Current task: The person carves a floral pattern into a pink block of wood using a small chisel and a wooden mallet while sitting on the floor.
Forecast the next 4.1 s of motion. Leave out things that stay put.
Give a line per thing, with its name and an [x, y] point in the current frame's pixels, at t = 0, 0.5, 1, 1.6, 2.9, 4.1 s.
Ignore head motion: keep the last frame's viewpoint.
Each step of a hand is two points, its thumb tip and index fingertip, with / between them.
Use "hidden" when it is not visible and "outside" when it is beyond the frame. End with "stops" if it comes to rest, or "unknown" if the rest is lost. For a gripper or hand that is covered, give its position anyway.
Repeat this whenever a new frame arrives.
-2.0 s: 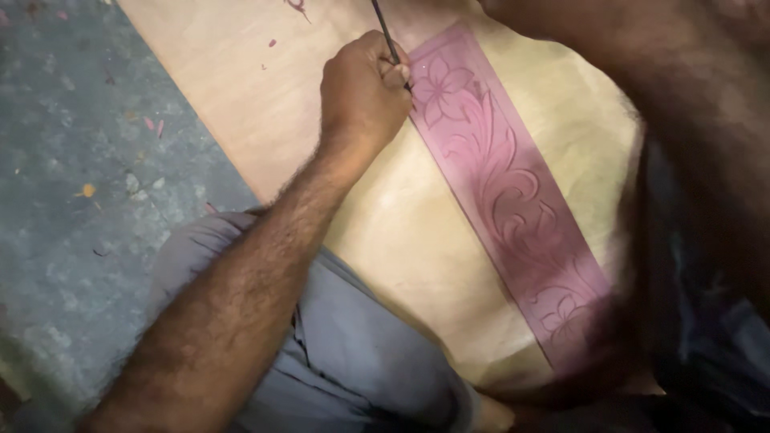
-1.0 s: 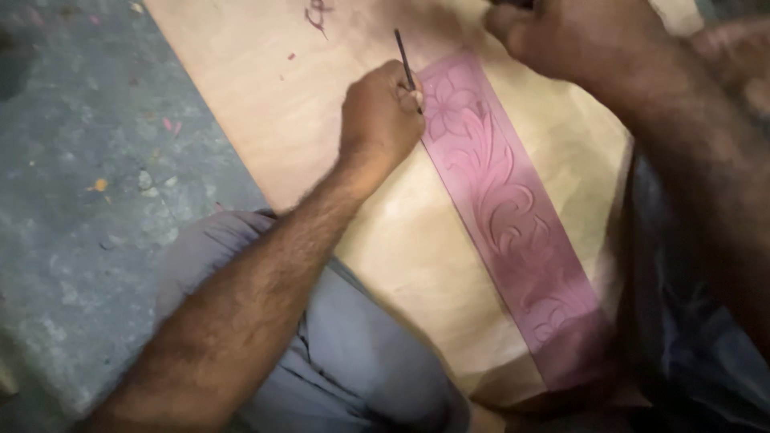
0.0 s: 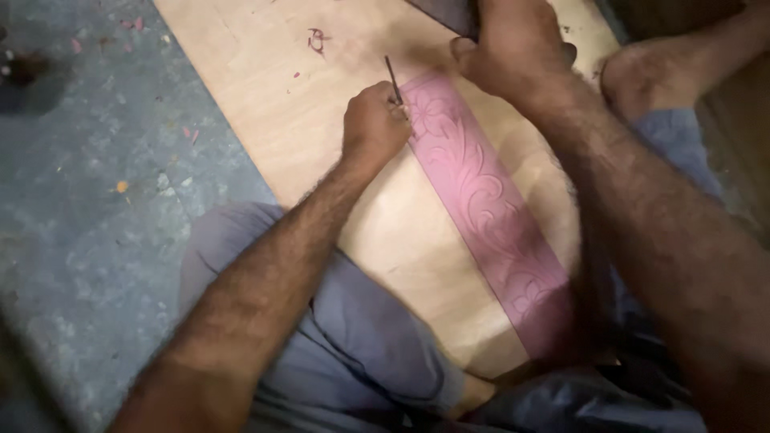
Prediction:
small metal chisel: [396, 89] [396, 96] [397, 99] [355, 105] [391, 97] [390, 104]
dark wooden mallet: [479, 19] hidden hidden [525, 112] [378, 51] [386, 42]
left hand: [403, 109]/[401, 108] [402, 112]/[401, 112] [405, 117]/[402, 115] [376, 114]/[377, 113] [394, 108]/[395, 104] [399, 118]/[398, 117]

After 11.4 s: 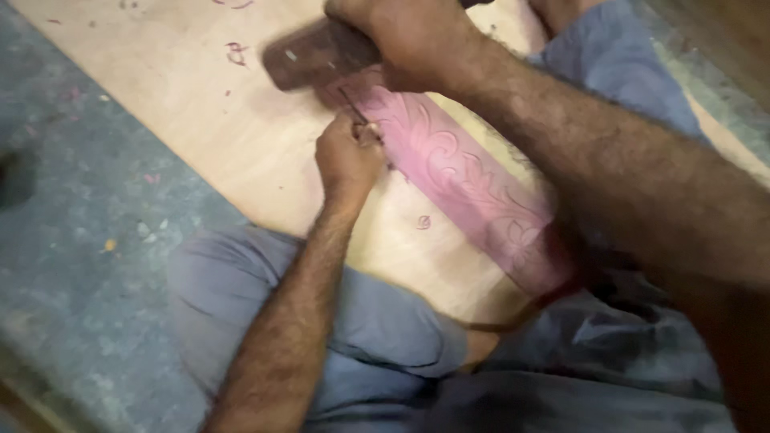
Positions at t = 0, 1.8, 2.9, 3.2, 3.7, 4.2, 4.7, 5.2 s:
small metal chisel: [362, 119] [371, 123] [375, 130] [373, 134] [378, 130] [382, 130] [382, 135] [378, 137]
dark wooden mallet: [355, 43] [358, 31] [382, 60] [382, 67] [379, 60] [380, 36] [381, 40] [389, 62]
left hand: [374, 125]/[373, 124] [378, 134]/[375, 137] [383, 139]/[381, 140] [382, 139]/[379, 141] [385, 139]/[383, 140] [386, 142]/[382, 143] [389, 145]/[389, 147] [385, 148]/[388, 148]
right hand: [364, 65]/[352, 30] [384, 76]/[367, 40] [396, 80]/[367, 30] [385, 81]/[362, 30] [393, 80]/[359, 30] [410, 82]/[379, 33] [386, 92]/[378, 23] [408, 93]/[376, 29]

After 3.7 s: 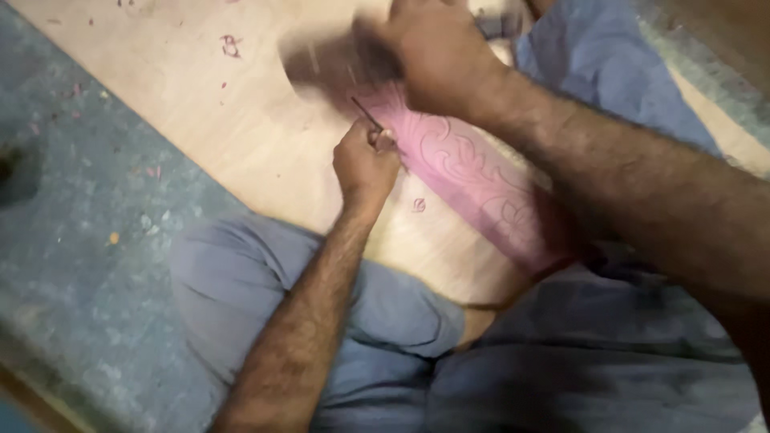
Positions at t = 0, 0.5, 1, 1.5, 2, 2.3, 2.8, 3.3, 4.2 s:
small metal chisel: [375, 125] [379, 125] [380, 130] [376, 132] [380, 135] [352, 137] [431, 171] [372, 165] [457, 228]
dark wooden mallet: [375, 54] [375, 30] [376, 34] [385, 56] [395, 63] [416, 57] [473, 49] [511, 76] [511, 76]
left hand: [383, 134]/[381, 135] [384, 137]/[380, 138] [387, 140]/[387, 141] [383, 142]/[386, 142] [389, 146]/[390, 145] [363, 140]/[364, 137] [428, 177]/[440, 178] [372, 164]/[382, 170] [460, 242]/[446, 239]
right hand: [390, 74]/[354, 24] [406, 75]/[375, 27] [383, 87]/[373, 16] [405, 87]/[371, 23] [412, 90]/[384, 27] [416, 90]/[422, 28] [469, 83]/[499, 38] outside unknown

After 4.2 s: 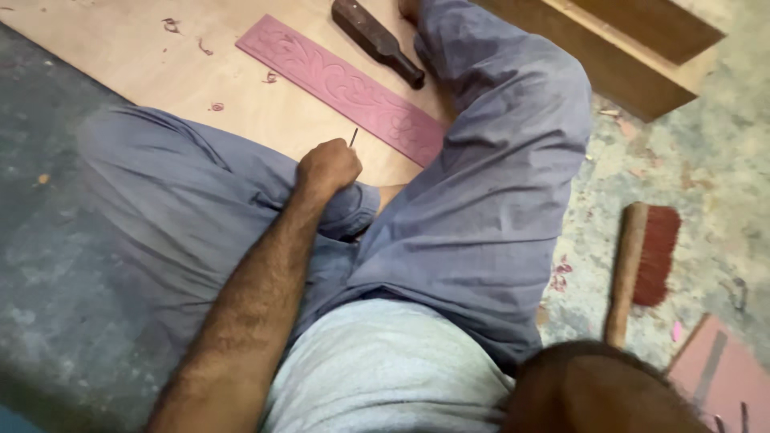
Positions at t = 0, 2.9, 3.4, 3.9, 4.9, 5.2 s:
small metal chisel: [350, 146] [283, 73] [288, 71] [290, 76] [214, 58] [219, 9]
dark wooden mallet: [378, 42] [286, 14] [289, 13] [294, 10] [336, 0] outside
left hand: [353, 153]/[345, 160] [292, 82]/[291, 79] [293, 81]/[296, 77] [295, 85]/[298, 83] [227, 58]/[230, 67] [230, 15]/[234, 24]
right hand: outside [301, 38]/[316, 27] [302, 39]/[323, 32] [301, 42]/[307, 21] [335, 25]/outside [333, 27]/outside

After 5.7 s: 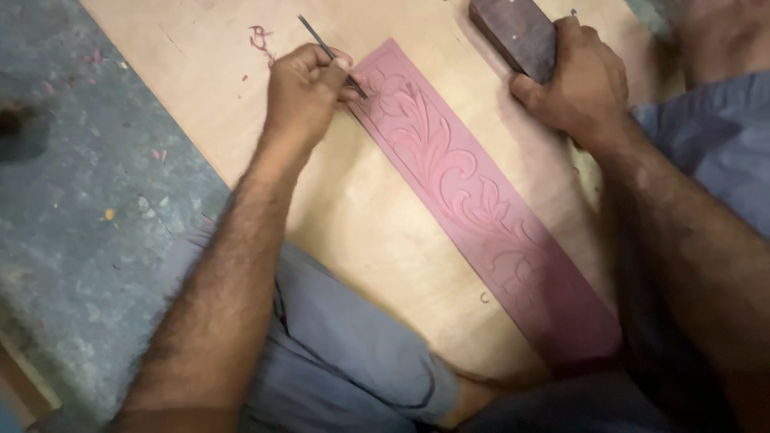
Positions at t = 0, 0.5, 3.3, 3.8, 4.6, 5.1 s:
small metal chisel: [332, 55] [340, 112] [437, 186] [438, 188] [441, 193] [442, 199]
dark wooden mallet: [529, 48] [527, 56] [487, 123] [489, 121] [465, 124] [465, 127]
left hand: [344, 60]/[349, 67] [349, 112]/[356, 118] [438, 197]/[444, 196] [442, 202]/[446, 199] [446, 207]/[450, 204] [448, 209]/[451, 208]
right hand: [515, 84]/[559, 34] [514, 84]/[548, 29] [473, 150]/[503, 128] [476, 153]/[497, 127] [494, 154]/[481, 104] [486, 161]/[472, 110]

